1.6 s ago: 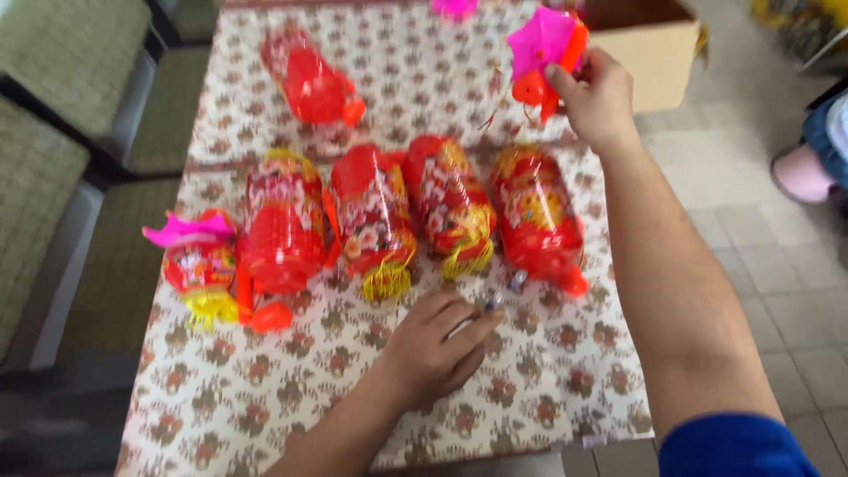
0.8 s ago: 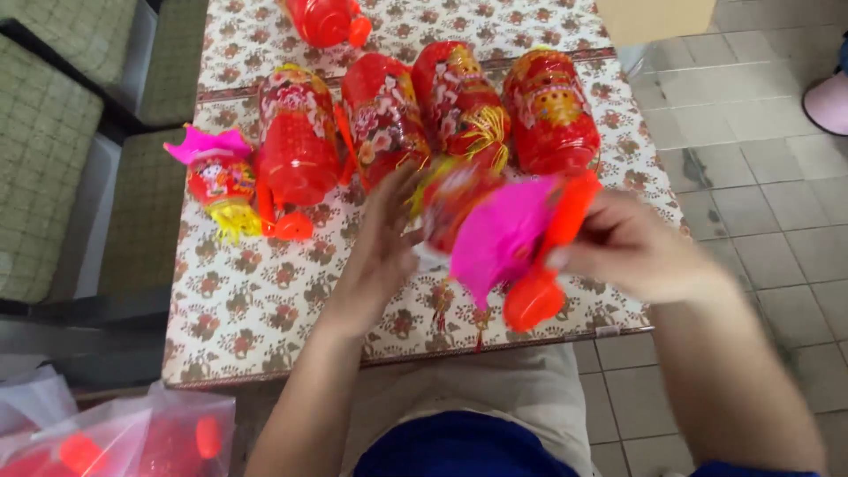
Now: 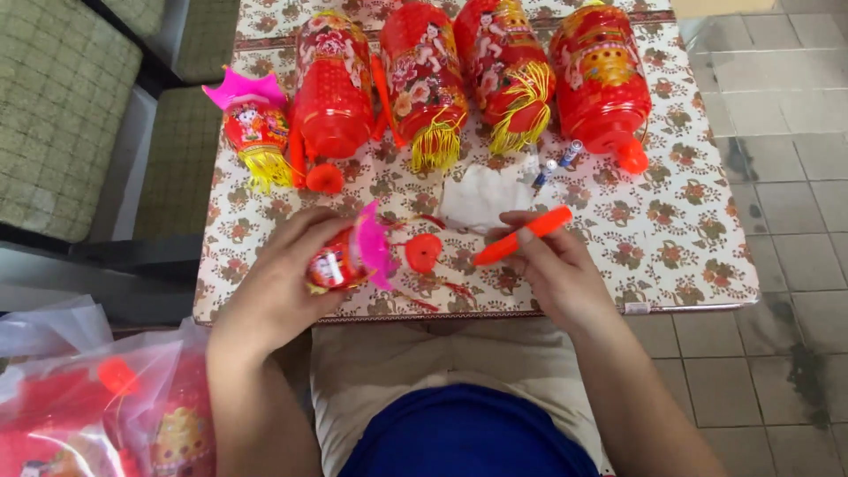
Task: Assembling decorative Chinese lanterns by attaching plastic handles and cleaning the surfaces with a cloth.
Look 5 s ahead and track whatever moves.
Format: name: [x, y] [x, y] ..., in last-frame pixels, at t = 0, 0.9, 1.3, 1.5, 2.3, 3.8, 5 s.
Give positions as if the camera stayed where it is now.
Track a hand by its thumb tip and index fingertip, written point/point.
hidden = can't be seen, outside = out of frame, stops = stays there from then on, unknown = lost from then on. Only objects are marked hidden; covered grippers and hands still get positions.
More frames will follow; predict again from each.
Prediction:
small red lantern with pink roof: [350, 257] [327, 248] stops
orange plastic lantern handle: [525, 235] [536, 242] [528, 261] [523, 259] [524, 258] [517, 256] [599, 214]
left hand: [341, 292]/[355, 219] [492, 284]/[502, 257] [477, 253]/[502, 237] [493, 260]/[490, 245] [499, 272]/[488, 246] [497, 269]/[490, 243] [522, 214]/[523, 189]
right hand: [521, 232]/[501, 219] [534, 241]/[521, 240] [537, 258]/[525, 262] [538, 252]/[526, 273] [541, 256]/[529, 248] [535, 258]/[526, 243] [602, 222]/[602, 200]

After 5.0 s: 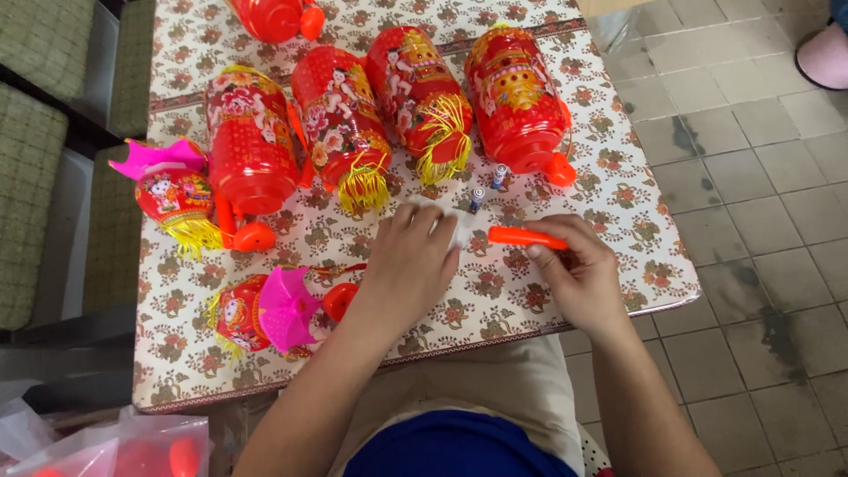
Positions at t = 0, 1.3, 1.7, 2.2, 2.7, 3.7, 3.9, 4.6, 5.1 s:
orange plastic lantern handle: [527, 238] [508, 256] [522, 242] [525, 239] [489, 251] [475, 265] [465, 268] [438, 284] [431, 279]
small blue and white battery: [477, 199] [489, 229] hidden hidden hidden hidden hidden hidden hidden
small blue and white battery: [500, 176] [500, 176] [500, 173] [496, 183] [472, 235] hidden hidden hidden hidden
left hand: [456, 246]/[454, 220] [489, 229]/[500, 214] [506, 180]/[501, 163] [506, 175]/[489, 158] [468, 223]/[457, 214] [413, 294]/[408, 272] [409, 288]/[409, 268] [408, 296]/[410, 274] [412, 287]/[406, 268]
right hand: [531, 246]/[528, 224] [503, 266]/[502, 244] [518, 258]/[516, 241] [525, 256]/[522, 240] [488, 268]/[487, 246] [479, 272]/[471, 254] [469, 276]/[461, 257] [450, 288]/[440, 270] [446, 280]/[435, 265]

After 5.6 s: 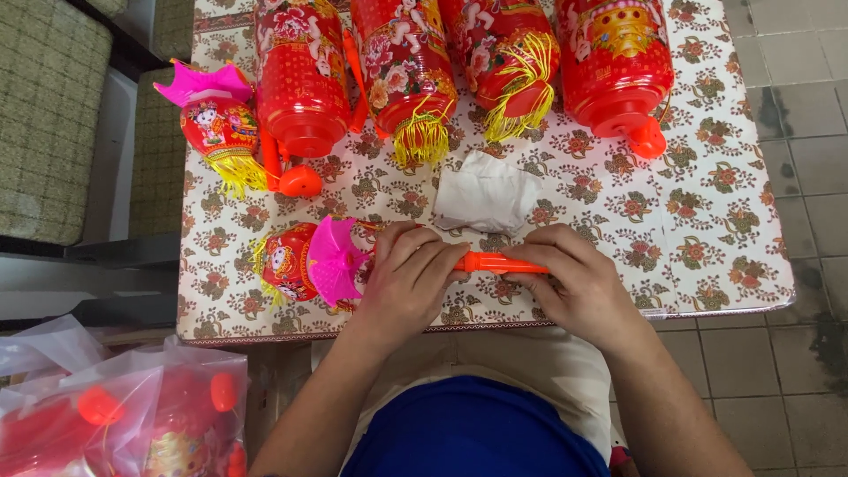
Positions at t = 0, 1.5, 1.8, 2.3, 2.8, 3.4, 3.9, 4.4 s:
white cloth: [486, 193] [486, 193] [486, 193] [486, 193] [486, 193] [486, 193] [486, 193] [513, 184]
left hand: [472, 267]/[468, 245] [469, 273]/[468, 256] [468, 271]/[467, 253] [467, 271]/[466, 252] [471, 274]/[465, 252] [464, 276]/[459, 258] [446, 268]/[440, 256] [450, 262]/[449, 255]
right hand: [504, 269]/[504, 250] [508, 275]/[514, 253] [503, 277]/[510, 252] [508, 274]/[510, 258] [503, 283]/[506, 254] [503, 275]/[496, 266] [539, 213]/[518, 211] [539, 209]/[539, 199]

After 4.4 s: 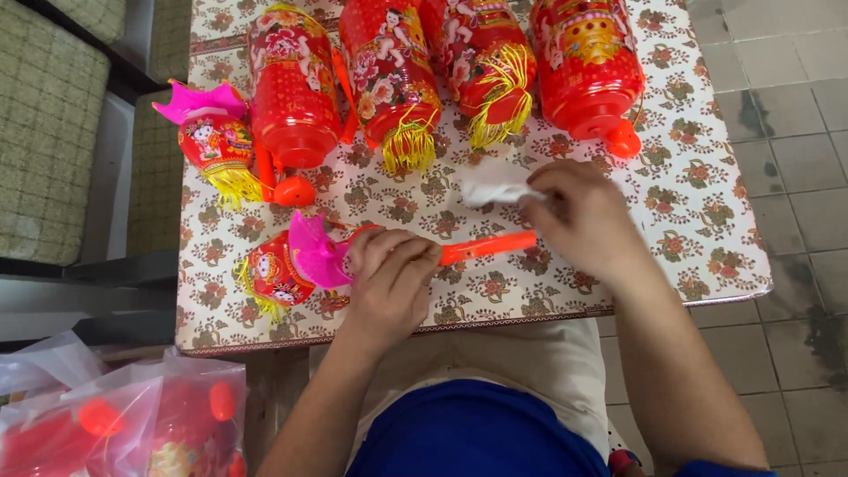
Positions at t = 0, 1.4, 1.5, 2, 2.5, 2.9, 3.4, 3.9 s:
orange plastic lantern handle: [485, 246] [459, 259] stops
white cloth: [497, 184] [477, 220] [484, 221] [473, 227] [500, 199] [524, 203] [503, 235] [502, 252]
left hand: [440, 261]/[440, 254] [455, 214]/[451, 216] [463, 213]/[449, 215] [471, 225]/[443, 211] [456, 231]/[427, 176] [466, 236]/[438, 139] [480, 237]/[494, 194] [507, 259]/[498, 217]
right hand: [524, 208]/[524, 199] [505, 262]/[510, 190] [491, 268]/[504, 208] [500, 234]/[489, 227] [562, 193]/[539, 195] [581, 196]/[556, 189] [525, 249]/[530, 194] [531, 253]/[525, 244]

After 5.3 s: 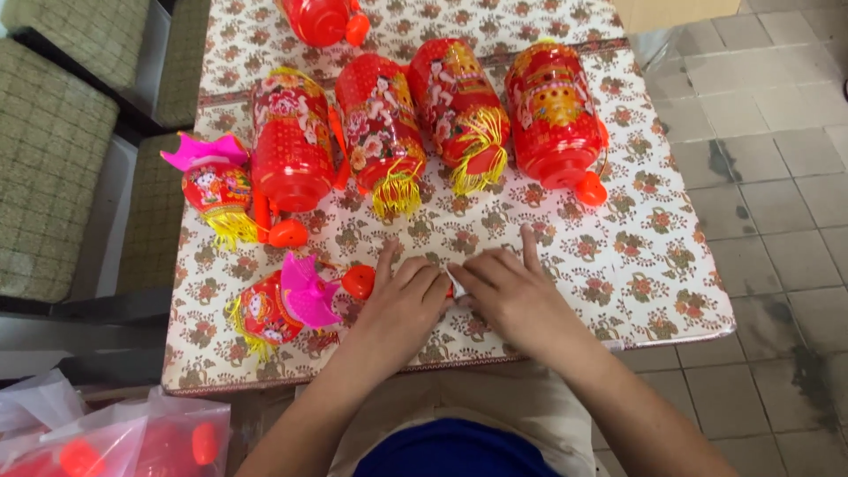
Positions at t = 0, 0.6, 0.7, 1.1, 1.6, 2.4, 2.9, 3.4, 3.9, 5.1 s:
orange plastic lantern handle: [449, 290] [455, 282] [455, 281] [450, 282] [446, 283] [469, 244] [466, 235] [452, 273] [462, 288] [433, 292]
white cloth: [458, 286] [484, 286] [487, 282] [459, 294] [494, 292] [492, 224] [451, 245] [478, 251] [454, 280] [430, 261]
left hand: [453, 301]/[445, 281] [452, 296]/[453, 273] [451, 296]/[451, 273] [449, 304]/[454, 295] [443, 301]/[435, 283] [451, 284]/[442, 262] [440, 275]/[438, 267] [424, 289]/[430, 281] [435, 322]/[434, 316] [449, 331]/[460, 337]
right hand: [460, 303]/[455, 276] [479, 301]/[472, 275] [482, 298]/[474, 273] [455, 305]/[450, 289] [493, 280]/[473, 279] [503, 230]/[475, 230] [476, 243]/[444, 254] [478, 259]/[481, 274] [467, 273]/[464, 306] [438, 253]/[423, 256]

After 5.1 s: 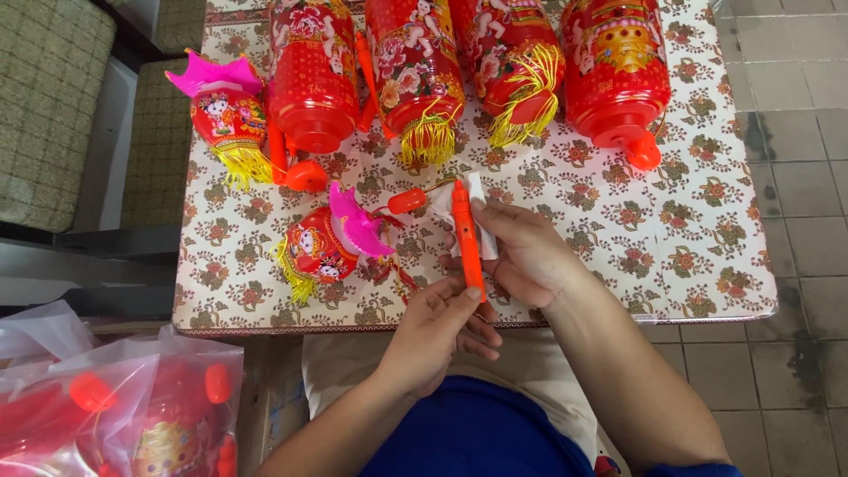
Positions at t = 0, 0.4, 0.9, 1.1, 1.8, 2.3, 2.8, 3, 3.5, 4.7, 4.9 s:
small red lantern with pink roof: [331, 240] [331, 240] [331, 240] [331, 240] [350, 249] [367, 253] [366, 248] [365, 247] [365, 243] [375, 241] [375, 241]
orange plastic lantern handle: [469, 246] [477, 255] [473, 253] [488, 235] [539, 224] [592, 213] stops
white cloth: [464, 212] [469, 216] [457, 217] [467, 199] [497, 200] [419, 221] [417, 225] [419, 224] [425, 225] [443, 216] [442, 228]
left hand: [479, 288]/[489, 296] [487, 302]/[499, 309] [501, 301]/[492, 310] [497, 297]/[490, 287] [349, 289]/[312, 197] [380, 293]/[359, 210] [364, 288]/[364, 198] [365, 286]/[363, 197] [364, 282]/[362, 192] [461, 302]/[458, 258] [448, 286]/[445, 240]
right hand: [475, 204]/[456, 207] [478, 199]/[455, 211] [463, 201]/[447, 225] [473, 198]/[471, 224] [510, 213]/[501, 187] [438, 237]/[417, 209] [441, 233]/[416, 210] [448, 231]/[422, 211] [452, 237]/[431, 215] [465, 234]/[457, 229] [453, 247]/[445, 223]

